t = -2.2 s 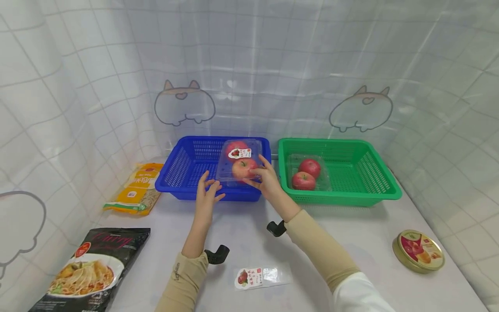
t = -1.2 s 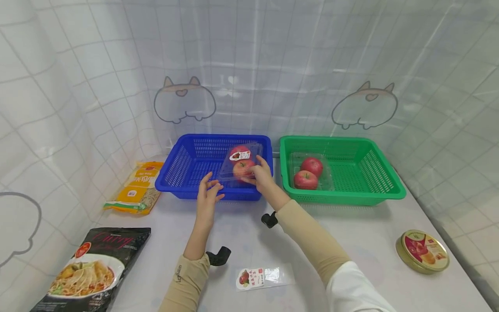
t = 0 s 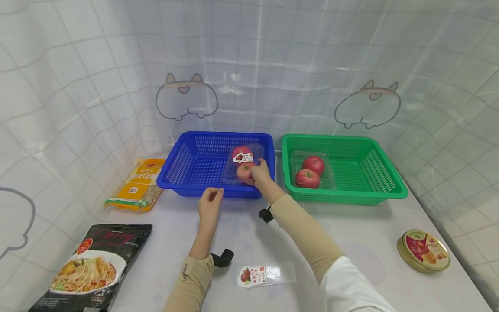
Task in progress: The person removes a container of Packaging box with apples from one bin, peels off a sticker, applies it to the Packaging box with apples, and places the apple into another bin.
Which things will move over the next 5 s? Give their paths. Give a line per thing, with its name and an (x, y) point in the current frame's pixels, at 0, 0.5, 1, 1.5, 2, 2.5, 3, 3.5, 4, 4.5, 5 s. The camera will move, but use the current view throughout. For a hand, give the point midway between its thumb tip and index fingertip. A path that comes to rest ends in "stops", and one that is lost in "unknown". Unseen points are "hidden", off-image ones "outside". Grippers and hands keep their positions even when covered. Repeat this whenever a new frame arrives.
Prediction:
left hand: (214, 192) (215, 191) (214, 190) (216, 192) (233, 192) (260, 195) (282, 194) (293, 189) (295, 183) stops

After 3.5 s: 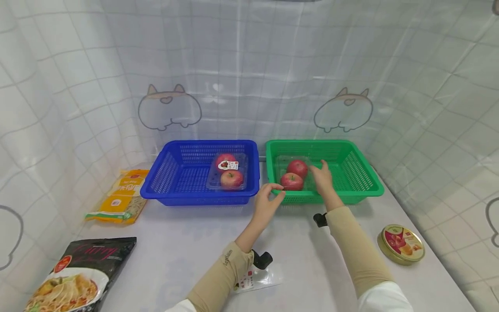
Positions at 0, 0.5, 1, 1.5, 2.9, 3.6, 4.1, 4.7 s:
clear plastic box of two apples: (295, 174) (295, 174) (295, 174) (295, 174) (297, 171) (301, 163) stops
left hand: (278, 191) (279, 186) (277, 184) (277, 185) (276, 184) (276, 182) (278, 175) (271, 163)
right hand: (313, 163) (309, 167) (304, 174) (306, 175) (308, 166) (314, 159) (315, 158) (311, 164)

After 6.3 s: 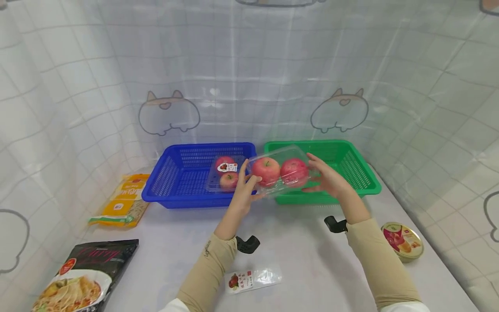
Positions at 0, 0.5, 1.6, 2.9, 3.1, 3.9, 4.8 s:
clear plastic box of two apples: (281, 172) (278, 177) (267, 209) (264, 224) stops
left hand: (246, 169) (243, 171) (229, 204) (230, 221) (230, 221) (215, 232) (212, 247)
right hand: (304, 158) (302, 169) (290, 207) (285, 223) (284, 224) (273, 230) (238, 284)

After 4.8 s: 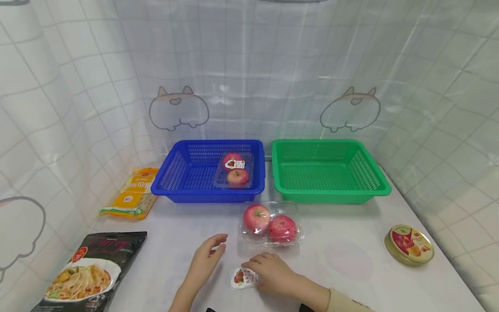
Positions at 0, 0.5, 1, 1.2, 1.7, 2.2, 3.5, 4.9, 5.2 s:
white fruit label sticker: (244, 277) (247, 276) (246, 265) (247, 264) (244, 265) (256, 242) (269, 214) stops
clear sticker backing sheet: (257, 276) (254, 278) (255, 273) (257, 274) (258, 275) (268, 277) stops
left hand: (219, 243) (232, 256) (242, 270) (243, 268) (243, 274) (235, 267) (264, 210) (264, 220) (264, 222)
right hand: (243, 281) (242, 279) (241, 268) (242, 266) (243, 266) (256, 241) (272, 204) (269, 214) (268, 215)

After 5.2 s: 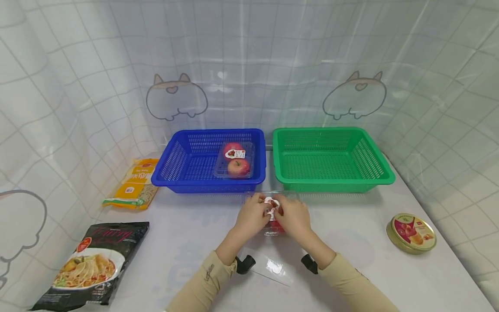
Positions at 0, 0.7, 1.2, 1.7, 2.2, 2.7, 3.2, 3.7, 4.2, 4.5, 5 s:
clear plastic box of two apples: (272, 215) (272, 215) (270, 214) (270, 214) (269, 221) (277, 225) (282, 229) (278, 220) (254, 198) (241, 186) (239, 179)
white fruit label sticker: (271, 208) (271, 210) (271, 209) (271, 209) (271, 215) (281, 219) (289, 218) (283, 208) (255, 188) (243, 178) (240, 171)
left hand: (264, 213) (261, 209) (242, 202) (241, 204) (239, 209) (236, 215) (242, 214) (244, 215) (224, 204) (213, 194) (211, 187)
right hand: (268, 206) (270, 209) (289, 200) (288, 203) (287, 208) (293, 203) (291, 195) (284, 180) (281, 166) (263, 181) (253, 180)

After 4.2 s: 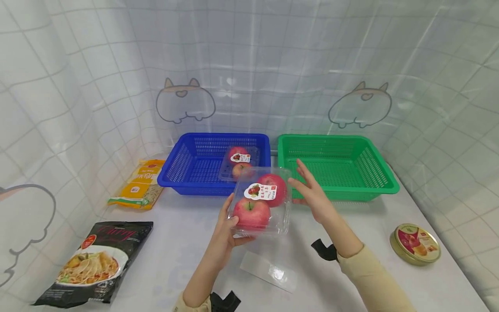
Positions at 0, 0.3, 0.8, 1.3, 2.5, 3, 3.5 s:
clear plastic box of two apples: (260, 201) (248, 189) (245, 182) (237, 174) (201, 155) (196, 161) (196, 165)
white fruit label sticker: (260, 192) (248, 181) (245, 174) (237, 168) (203, 147) (197, 152) (195, 157)
left hand: (229, 206) (219, 196) (217, 189) (208, 181) (161, 182) stops
right hand: (286, 170) (268, 185) (258, 184) (247, 177) (209, 154) (200, 158) (199, 162)

